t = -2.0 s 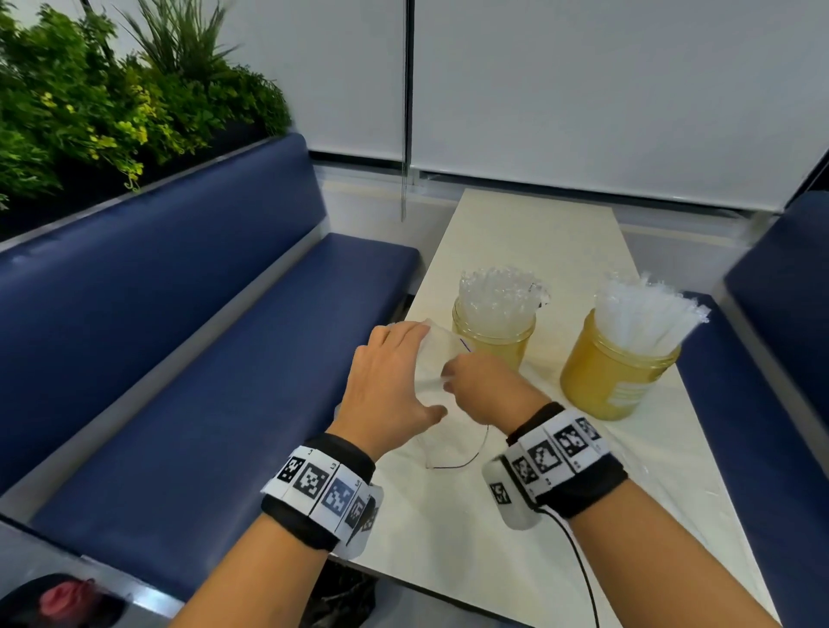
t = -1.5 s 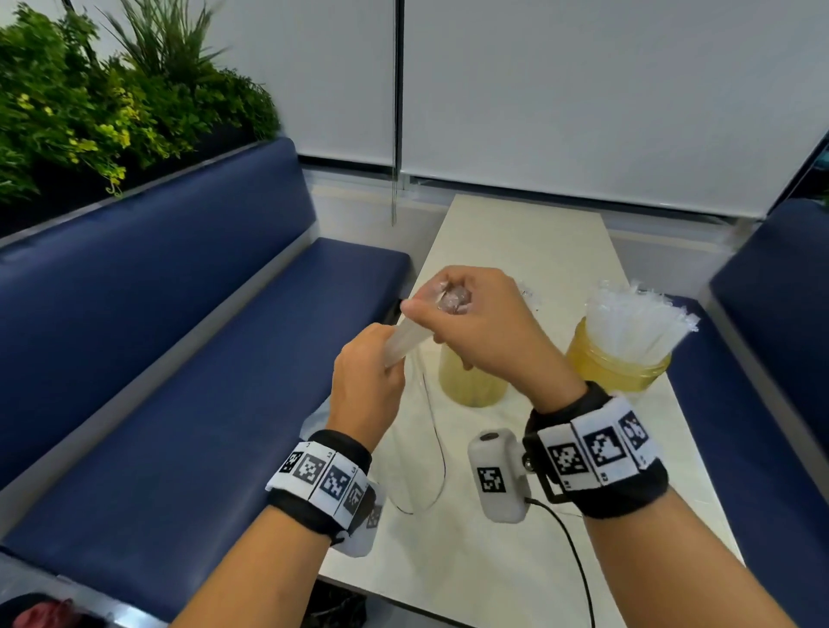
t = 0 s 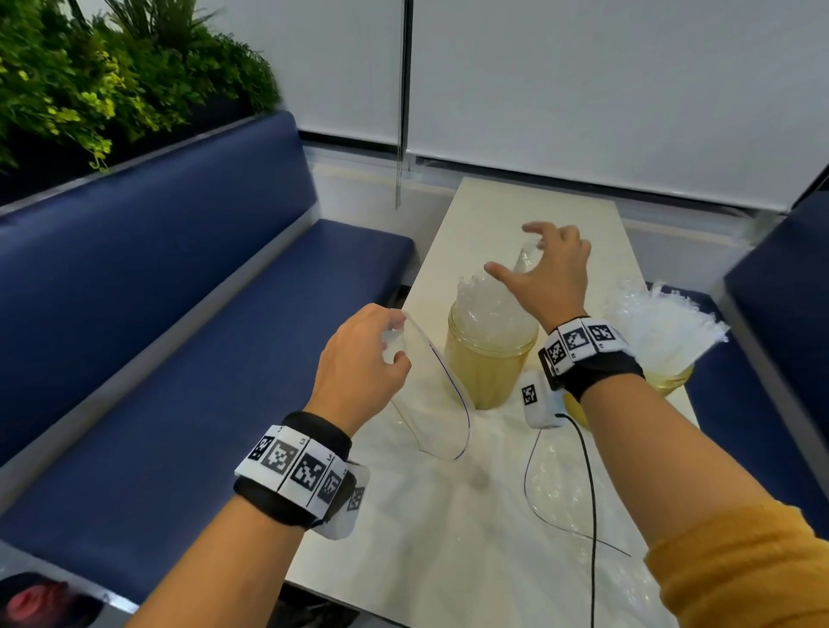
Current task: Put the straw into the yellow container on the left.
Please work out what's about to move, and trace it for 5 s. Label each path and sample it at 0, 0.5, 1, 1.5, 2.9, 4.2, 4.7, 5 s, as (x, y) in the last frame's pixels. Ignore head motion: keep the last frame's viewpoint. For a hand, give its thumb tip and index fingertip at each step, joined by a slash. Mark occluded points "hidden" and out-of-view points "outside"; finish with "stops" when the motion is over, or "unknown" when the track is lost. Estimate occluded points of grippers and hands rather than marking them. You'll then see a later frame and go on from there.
clear zip plastic bag: (421, 395) (427, 397) (426, 394) (429, 406) (417, 410) (420, 416) (426, 406) (429, 402)
bundle of clear wrapped straws: (521, 269) (486, 306) hidden hidden hidden hidden hidden hidden
bundle of clear wrapped straws: hidden hidden hidden hidden (551, 189) (478, 284) (474, 308) hidden
left hand: (405, 347)/(406, 317) (400, 361)/(412, 318) (403, 398)/(426, 324) (402, 421)/(431, 351) (413, 367)/(402, 331) (421, 363)/(412, 333) (402, 368)/(415, 324) (408, 377)/(417, 317)
right hand: (487, 264)/(523, 231) (489, 269)/(490, 269) (415, 400)/(424, 387) (421, 411)/(436, 406) (537, 161)/(556, 215) (484, 266)/(495, 284) (465, 267)/(476, 276) (472, 255)/(486, 283)

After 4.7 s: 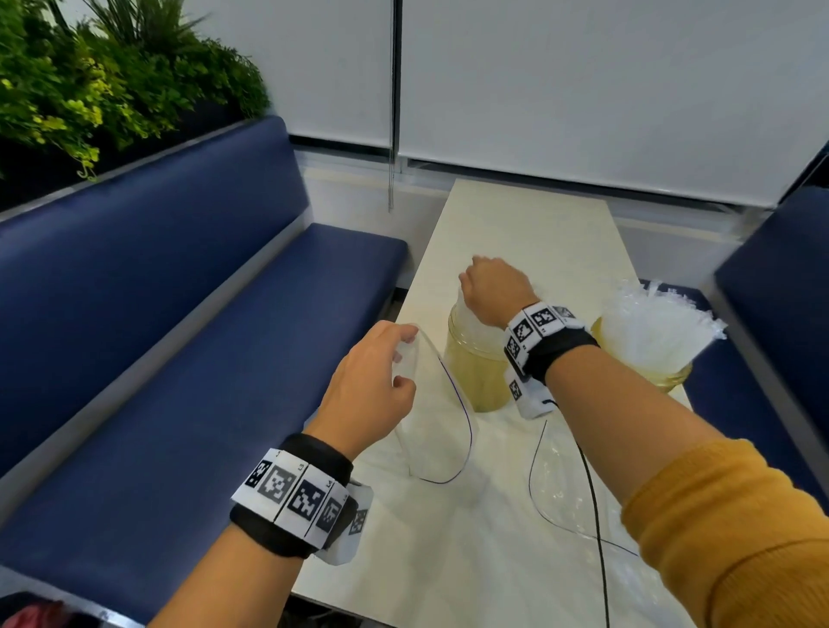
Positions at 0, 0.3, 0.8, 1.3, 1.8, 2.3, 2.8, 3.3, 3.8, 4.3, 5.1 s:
clear zip plastic bag: (430, 412) (432, 407) (454, 391) (449, 415) (424, 421) (448, 471) stops
bundle of clear wrapped straws: hidden hidden hidden hidden (516, 360) (522, 261) (499, 177) (501, 218) (522, 222) (502, 282) hidden
left hand: (406, 375)/(417, 329) (412, 384)/(419, 322) (415, 412)/(460, 340) (410, 439)/(456, 365) (401, 413)/(421, 347) (518, 410)/(509, 419) (536, 151)/(528, 152) (526, 195)/(521, 198) (546, 221)/(541, 204) (532, 288)/(512, 250) (516, 346)/(496, 272)
right hand: (464, 270)/(475, 279) (472, 259)/(487, 287) (423, 435)/(426, 416) (450, 454)/(448, 438) (558, 406)/(555, 392) (518, 326)/(531, 303) (487, 280)/(512, 249) (487, 326)/(487, 308) (544, 181)/(580, 147) (506, 210)/(507, 234) (506, 287)/(512, 270)

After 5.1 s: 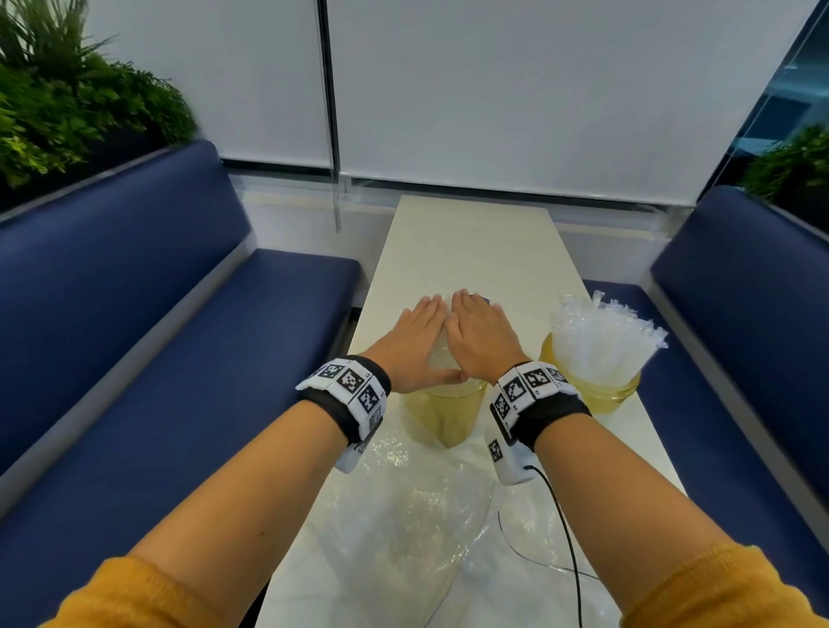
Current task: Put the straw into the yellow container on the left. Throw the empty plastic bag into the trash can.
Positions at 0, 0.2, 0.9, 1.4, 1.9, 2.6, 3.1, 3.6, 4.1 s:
clear zip plastic bag: (402, 524) (402, 524) (378, 558) (543, 488) (638, 554) (573, 580) (552, 531) (523, 607) (432, 625)
clear zip plastic bag: (551, 544) (551, 544) (551, 544) (551, 544) (551, 544) (584, 604) (568, 572) outside (434, 614)
left hand: (468, 377)/(441, 300) (466, 390)/(442, 300) (315, 488)/(297, 502) (406, 442)/(362, 402) (587, 500)/(569, 498) (521, 559)/(474, 518) (457, 532)/(458, 499) (432, 527)/(428, 537) (422, 549)/(423, 575)
right hand: (453, 314)/(458, 294) (447, 318)/(451, 291) (453, 497)/(485, 487) (703, 478)/(737, 471) (722, 526)/(728, 546) (642, 595)/(667, 561) (641, 529)/(630, 507) (670, 589)/(640, 591) outside/(463, 542)

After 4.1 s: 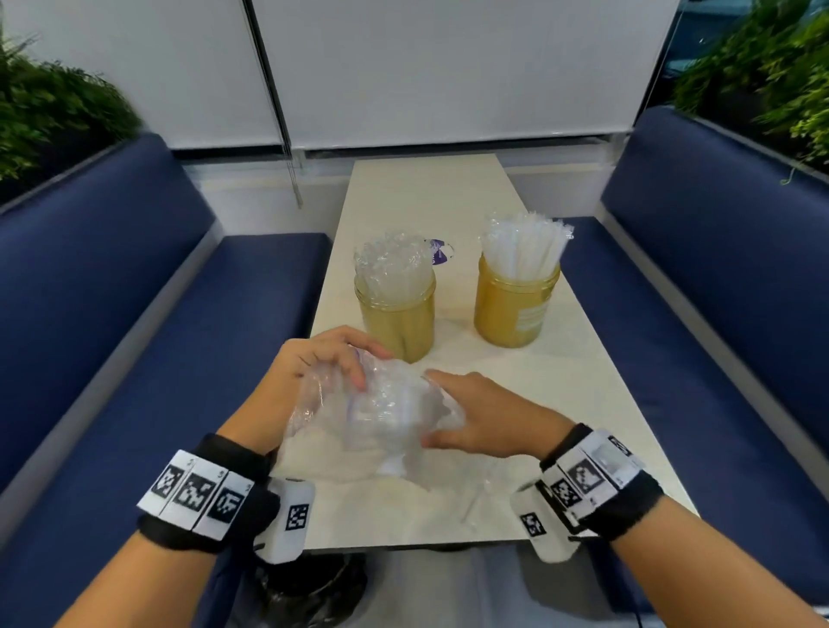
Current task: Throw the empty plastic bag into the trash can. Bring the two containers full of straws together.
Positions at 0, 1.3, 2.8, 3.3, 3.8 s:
yellow container of white straws: (514, 304) (514, 304) (514, 304) (514, 304) (492, 307)

